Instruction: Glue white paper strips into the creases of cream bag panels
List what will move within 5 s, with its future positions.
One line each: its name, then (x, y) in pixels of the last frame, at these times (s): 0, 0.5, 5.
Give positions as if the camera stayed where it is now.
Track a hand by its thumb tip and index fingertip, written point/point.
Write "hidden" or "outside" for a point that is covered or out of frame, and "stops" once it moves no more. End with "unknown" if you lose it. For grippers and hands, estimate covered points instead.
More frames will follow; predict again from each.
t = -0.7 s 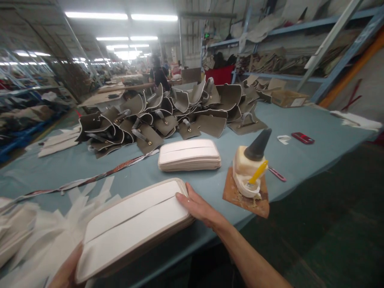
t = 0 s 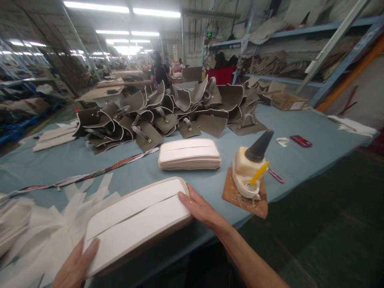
stack of cream bag panels: (142, 221) (146, 220) (154, 212)
yellow-handled glue brush: (258, 175) hidden (273, 196)

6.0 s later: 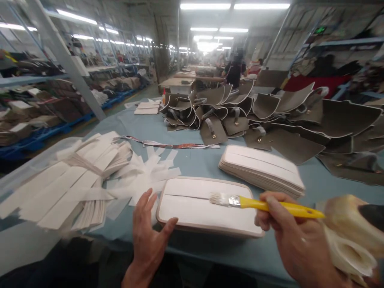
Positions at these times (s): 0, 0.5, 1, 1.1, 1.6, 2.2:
stack of cream bag panels: (207, 206) (197, 207) (192, 207) (193, 207) (203, 202) (201, 201)
yellow-handled glue brush: (261, 206) (182, 190) (198, 192) (209, 193) (278, 202) (253, 207)
left hand: (172, 214)/(159, 197) (179, 227)/(185, 218) (180, 226)/(185, 218) (181, 226)/(185, 218) (187, 229)/(188, 214) (185, 226)/(188, 215)
right hand: (264, 196)/(260, 204) (180, 182)/(185, 190) (194, 185)/(198, 193) (206, 185)/(210, 193) (277, 196)/(274, 201) (248, 202)/(243, 207)

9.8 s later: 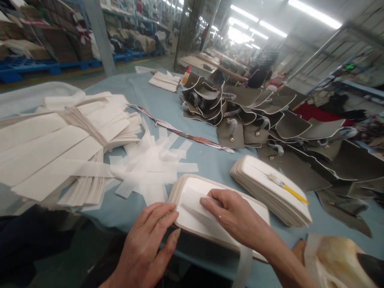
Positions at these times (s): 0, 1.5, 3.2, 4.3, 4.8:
stack of cream bag panels: (210, 218) (218, 220) (228, 214) hidden hidden
white paper strip: (245, 254) (246, 250) (223, 207) stops
left hand: (172, 227)/(180, 217) (190, 227)/(185, 195) (188, 227)/(195, 197) unknown
right hand: (203, 198)/(217, 214) (201, 196)/(210, 210) (266, 219)/(265, 226) (272, 218)/(271, 222) (281, 220)/(277, 222)

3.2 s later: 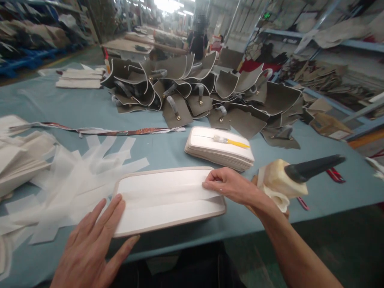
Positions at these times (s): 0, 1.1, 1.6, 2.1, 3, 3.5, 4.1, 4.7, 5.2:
stack of cream bag panels: (169, 199) hidden hidden (166, 199) (167, 196) (172, 196) (179, 195) (183, 194) (175, 189)
white paper strip: (165, 194) (160, 192) (158, 191) (163, 195) (167, 193) (172, 192) (176, 195) (178, 194) (177, 191)
right hand: (204, 185)/(208, 190) (213, 180)/(214, 184) (221, 177)/(220, 180) (180, 233)/(187, 191) (202, 218)/(209, 187) (204, 218)/(211, 189) (167, 235)/(166, 201) (175, 225)/(167, 202) (232, 159)/(230, 152)

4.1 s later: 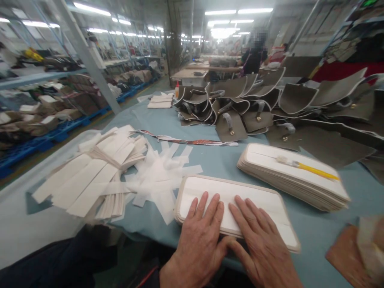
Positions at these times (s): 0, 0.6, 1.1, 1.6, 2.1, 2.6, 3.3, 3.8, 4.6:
stack of cream bag panels: (231, 206) (232, 207) (232, 199) stops
yellow-handled glue brush: (306, 167) (306, 167) (306, 167) (298, 160) (298, 161) (304, 156) (293, 141) (277, 146) (383, 169)
left hand: (234, 239)/(224, 204) (206, 232)/(197, 197) unknown
right hand: (228, 237)/(232, 204) (231, 233)/(228, 207) (313, 184)/(309, 175) (311, 164)/(307, 160) (310, 164)/(308, 165) (312, 158)/(312, 157) (302, 133)/(293, 144) (281, 139)/(275, 146) outside

